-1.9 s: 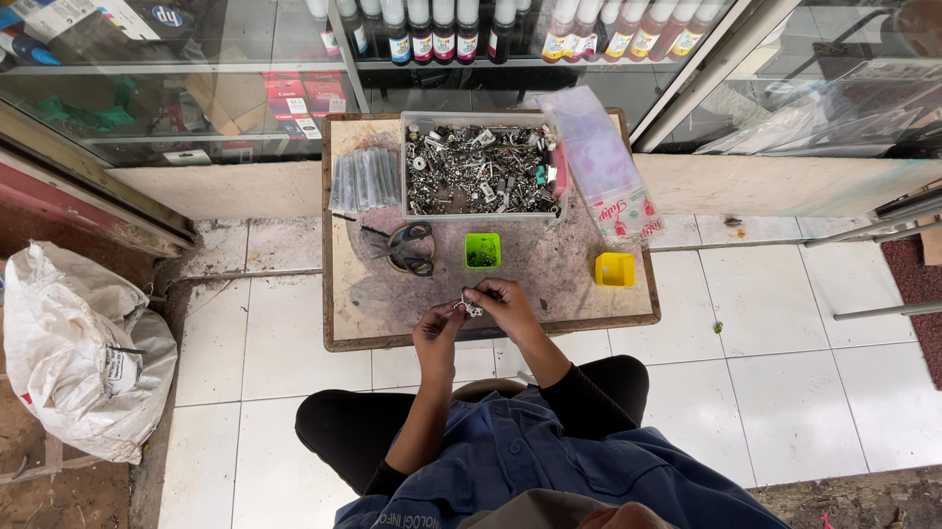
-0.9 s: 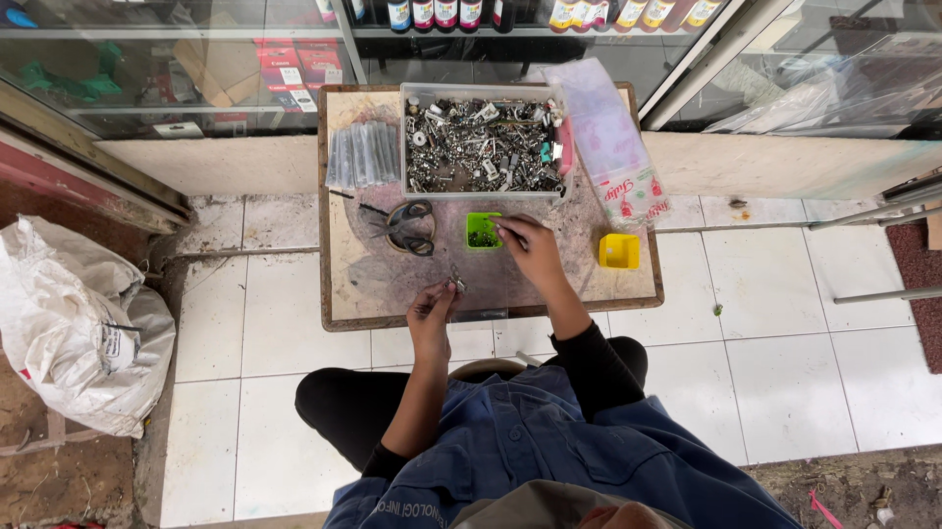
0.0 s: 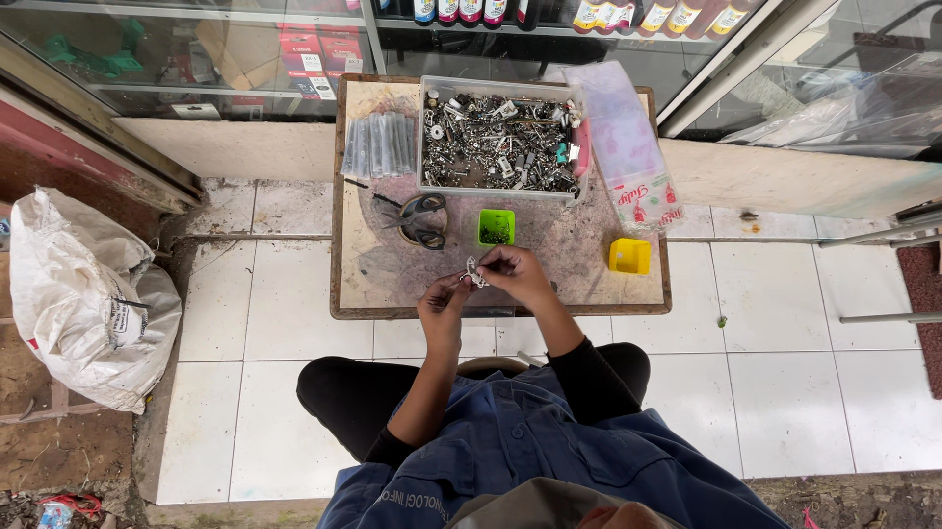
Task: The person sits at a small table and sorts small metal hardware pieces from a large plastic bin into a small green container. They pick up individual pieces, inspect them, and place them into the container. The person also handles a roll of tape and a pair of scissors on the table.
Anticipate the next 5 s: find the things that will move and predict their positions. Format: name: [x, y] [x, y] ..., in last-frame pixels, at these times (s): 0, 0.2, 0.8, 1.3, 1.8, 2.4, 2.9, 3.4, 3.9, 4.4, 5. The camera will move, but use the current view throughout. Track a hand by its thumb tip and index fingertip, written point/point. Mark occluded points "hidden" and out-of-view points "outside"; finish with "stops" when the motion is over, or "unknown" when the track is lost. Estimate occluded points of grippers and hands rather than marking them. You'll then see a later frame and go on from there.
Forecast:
small cluster of metal hardware: [474, 275] [472, 276] [474, 279] [521, 159] hidden hidden hidden hidden hidden hidden hidden
handful of small metal screws and parts: hidden hidden hidden hidden hidden [502, 143] [490, 171] [483, 192] [487, 197] [503, 200] [539, 219]
left hand: [469, 277]/[465, 272] [465, 281]/[462, 277] [463, 278]/[444, 259] [436, 268]/[429, 274] [434, 270]/[430, 265] [430, 266]/[430, 273] [477, 184]/[479, 170] [480, 199]/[470, 188] [482, 201]/[470, 190] [485, 206]/[477, 197] [489, 215]/[492, 201]
right hand: [477, 271]/[478, 264] [486, 264]/[487, 256] [476, 286]/[463, 260] [517, 168]/[521, 148] [484, 144]/[482, 133] [498, 141]/[499, 129] [495, 161]/[495, 144] [489, 187]/[493, 176] [495, 194]/[499, 184] [516, 198]/[519, 189] [547, 215]/[551, 207]

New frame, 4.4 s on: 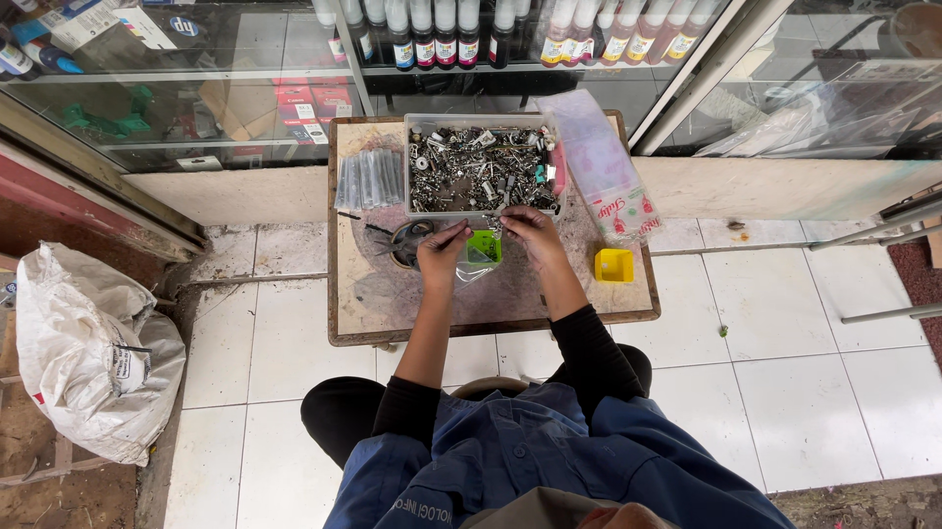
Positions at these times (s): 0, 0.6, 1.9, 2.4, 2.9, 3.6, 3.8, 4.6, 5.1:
handful of small metal screws and parts: [487, 222] [524, 237] [482, 287] [470, 281] [469, 290] [464, 292] [465, 293] stops
left hand: [471, 228]/[463, 221] [477, 238]/[478, 224] [486, 286]/[484, 280] [468, 282]/[462, 275] [459, 280]/[465, 264] [456, 281]/[468, 269] [457, 282]/[466, 271] [466, 283]/[476, 278] [466, 284]/[475, 279]
right hand: [499, 218]/[502, 210] [531, 233]/[534, 226] [523, 268]/[523, 264] [516, 248]/[516, 243] [475, 285]/[473, 275] [484, 251]/[478, 237] [473, 282]/[466, 274] [475, 292]/[477, 288] [476, 297]/[476, 291]

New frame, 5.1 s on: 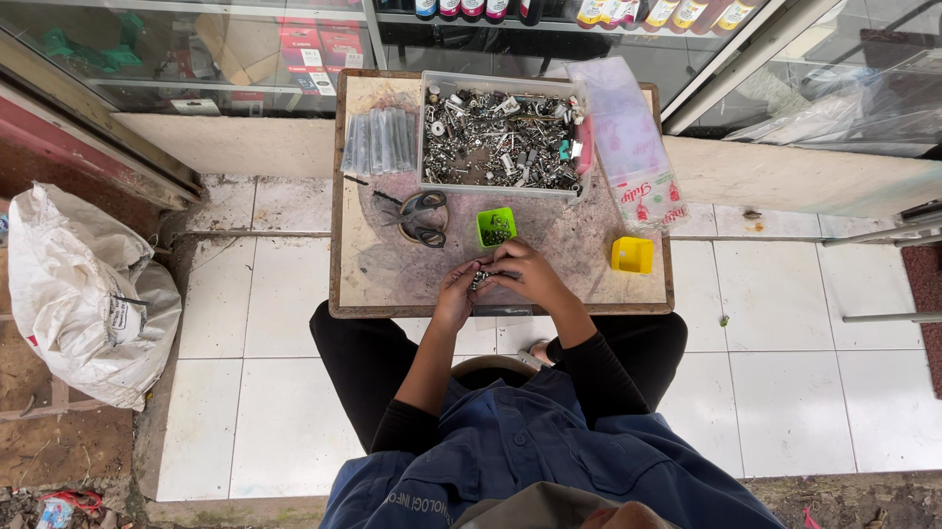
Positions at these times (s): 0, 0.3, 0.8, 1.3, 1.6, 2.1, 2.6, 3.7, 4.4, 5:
right hand: [488, 278]/[489, 272] [489, 276]/[488, 274] [499, 254]/[493, 246] [482, 275]/[477, 266] [487, 278]/[486, 274] [486, 270]/[482, 262] [500, 231]/[500, 213] [495, 248]/[497, 239] [492, 274]/[490, 267] [487, 271]/[485, 266]

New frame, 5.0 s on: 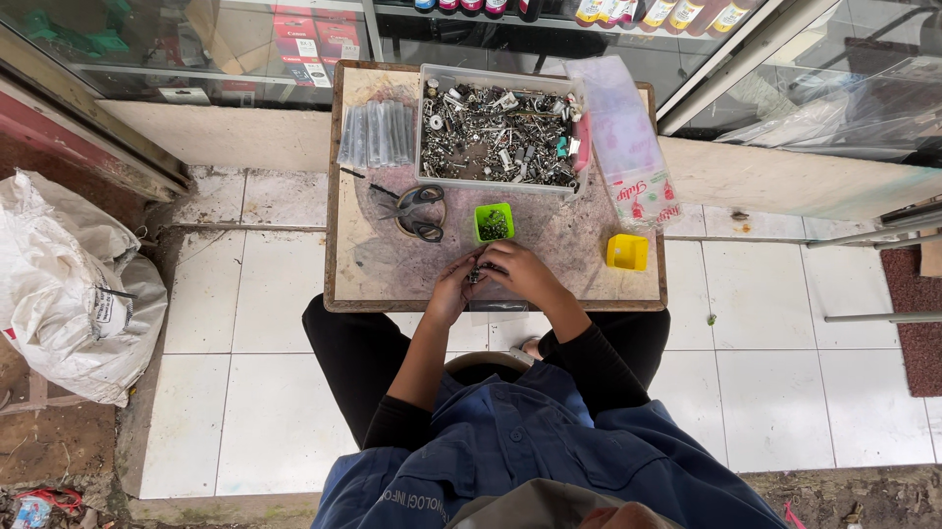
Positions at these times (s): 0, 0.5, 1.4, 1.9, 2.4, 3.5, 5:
right hand: [483, 266]/[481, 261] [484, 274]/[482, 269] [484, 272]/[481, 271] [511, 230]/[509, 222] [491, 266]/[484, 259] [495, 273]/[497, 264] [509, 240]/[508, 229]

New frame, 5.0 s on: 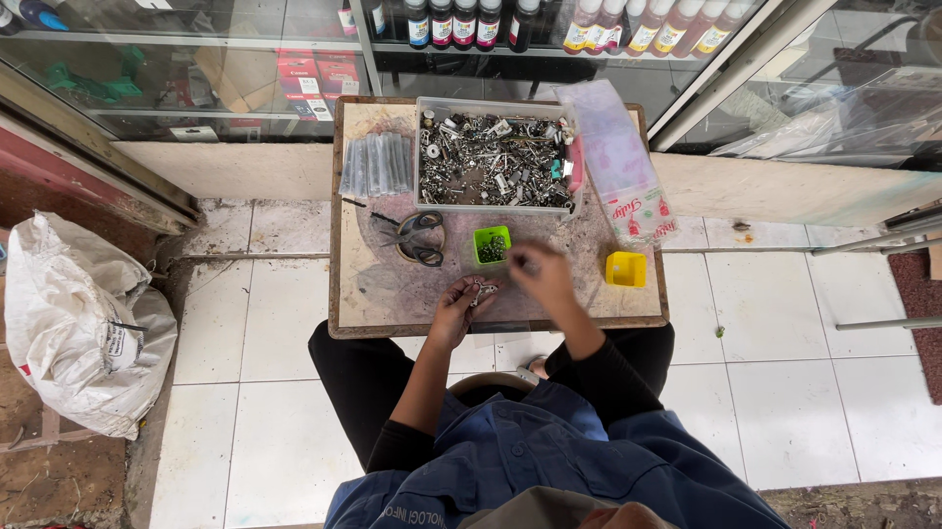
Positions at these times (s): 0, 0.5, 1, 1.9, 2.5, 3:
left hand: [478, 284]/[485, 277] [472, 282]/[473, 277] [470, 280]/[472, 275] [514, 192]/[518, 183] [472, 178]/[460, 183] [461, 175]/[458, 181]
right hand: [507, 261]/[506, 250] [535, 161]/[527, 153] [525, 169]/[524, 166] [527, 180]/[509, 179] [506, 200]/[507, 189] [492, 185]/[478, 164]

